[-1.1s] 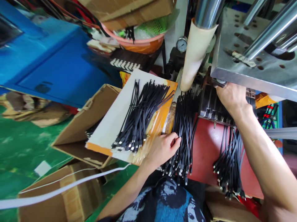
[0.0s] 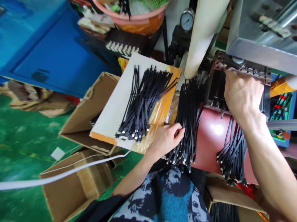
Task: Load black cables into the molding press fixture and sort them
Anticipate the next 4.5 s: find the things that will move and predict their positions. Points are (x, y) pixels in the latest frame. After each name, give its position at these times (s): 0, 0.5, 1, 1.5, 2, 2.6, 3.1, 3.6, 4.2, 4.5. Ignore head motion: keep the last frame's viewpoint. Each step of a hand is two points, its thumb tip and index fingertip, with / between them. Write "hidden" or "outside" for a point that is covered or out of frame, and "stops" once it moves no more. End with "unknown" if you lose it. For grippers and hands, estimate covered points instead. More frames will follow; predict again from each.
blue-handled cutters: hidden hidden hidden hidden outside (258, 138) (233, 77) (230, 76) (231, 74) (222, 72)
left hand: (183, 130)/(181, 134) (182, 128)/(179, 134) (184, 129)/(179, 132) (180, 125)/(175, 129) (179, 122)/(175, 123) (269, 157)/(249, 157) (224, 76)/(225, 88) (222, 75)/(221, 85) (223, 74)/(223, 84) (219, 81)/(214, 94)
right hand: (230, 77)/(227, 73) (216, 74)/(214, 73) (232, 128)/(224, 123) unknown

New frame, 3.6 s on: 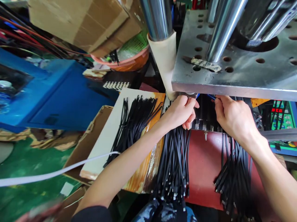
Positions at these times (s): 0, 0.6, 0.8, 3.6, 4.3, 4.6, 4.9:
blue-handled cutters: (205, 96) (205, 94) (191, 97) hidden hidden hidden hidden
left hand: (196, 97)/(197, 106) (196, 97)/(198, 106) (188, 108)/(187, 120) (174, 152)/(167, 161) (218, 211)/(214, 206) outside outside
right hand: (217, 101)/(215, 101) (216, 101)/(215, 97) (204, 101)/(207, 98) outside (237, 200)/(237, 200) outside outside

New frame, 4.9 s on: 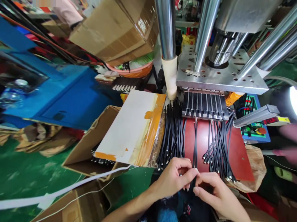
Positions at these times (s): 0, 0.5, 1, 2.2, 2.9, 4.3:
pair of black flat cables: (195, 154) (207, 158) (206, 159) (189, 99) stops
left hand: (200, 170)/(193, 183) (206, 159)/(206, 152) (213, 149)/(209, 149) (183, 117)/(189, 111) (192, 113)/(193, 100) (201, 158)/(194, 167)
right hand: (194, 188)/(195, 188) (198, 158)/(203, 171) (203, 156)/(201, 162) (189, 96)/(192, 100) (199, 103)/(193, 96) (196, 170)/(199, 180)

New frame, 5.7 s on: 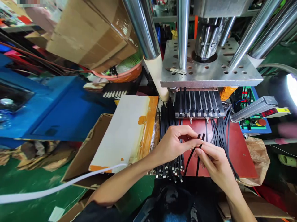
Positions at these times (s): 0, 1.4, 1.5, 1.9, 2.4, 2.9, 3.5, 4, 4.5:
pair of black flat cables: (196, 153) (193, 100) (193, 101) (193, 98) (194, 103) (192, 100) stops
pair of black flat cables: hidden hidden hidden hidden hidden hidden (198, 160) (206, 165) (206, 158)
left hand: (206, 142)/(200, 143) (191, 122)/(195, 112) (193, 124)/(196, 112) (195, 112)/(194, 100) (192, 92)/(192, 93) (174, 139)/(171, 147) (203, 162)/(202, 166) (202, 186)/(195, 192) (205, 169)/(201, 165)
right hand: (195, 150)/(200, 165) (189, 94)/(192, 93) (190, 94)/(192, 93) (202, 103)/(195, 97) (200, 90)/(196, 88) (209, 143)/(212, 147) (205, 169)/(209, 176) (203, 159)/(203, 166) (201, 162)/(198, 168)

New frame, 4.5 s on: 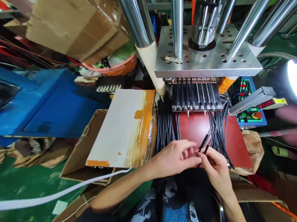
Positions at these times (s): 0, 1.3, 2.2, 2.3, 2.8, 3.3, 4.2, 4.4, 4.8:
pair of black flat cables: (203, 150) (197, 147) (200, 91) (201, 91) (202, 92) (203, 94) (200, 94) stops
left hand: (202, 161)/(198, 157) (208, 131)/(206, 132) (195, 115)/(200, 108) (197, 115)/(201, 106) (207, 115)/(205, 100) (200, 85)/(198, 85) (188, 117)/(183, 118) (171, 133)/(165, 138) (180, 138)/(177, 147)
right hand: (198, 154)/(195, 160) (198, 139)/(200, 146) (196, 89)/(200, 94) (197, 89)/(200, 92) (212, 100)/(203, 94) (209, 89)/(201, 83) (214, 126)/(212, 120) (211, 137)/(216, 141) (214, 139)/(217, 144)

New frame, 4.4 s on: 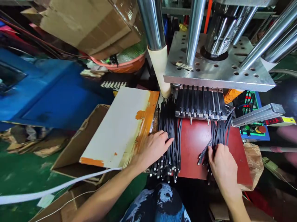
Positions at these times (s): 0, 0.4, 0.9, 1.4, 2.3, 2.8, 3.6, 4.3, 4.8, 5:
pair of black flat cables: hidden (214, 146) (207, 166) (205, 164) (214, 128) (219, 103) (219, 102) (220, 100) (216, 102) (216, 102)
left hand: (171, 138)/(164, 143) (180, 146)/(176, 155) (201, 192)/(190, 200) (211, 149)/(212, 150) (211, 101)/(208, 106) (209, 124)/(215, 117) (220, 124)/(219, 107) (215, 119)/(220, 108) (159, 180)/(161, 180) (161, 170)/(162, 176)
right hand: (212, 148)/(216, 152) (216, 150)/(217, 156) (204, 171)/(203, 179) (200, 171)/(196, 174) (212, 146)/(218, 157) (214, 97)/(217, 104) (228, 111)/(218, 101) (226, 99)/(218, 89) unknown

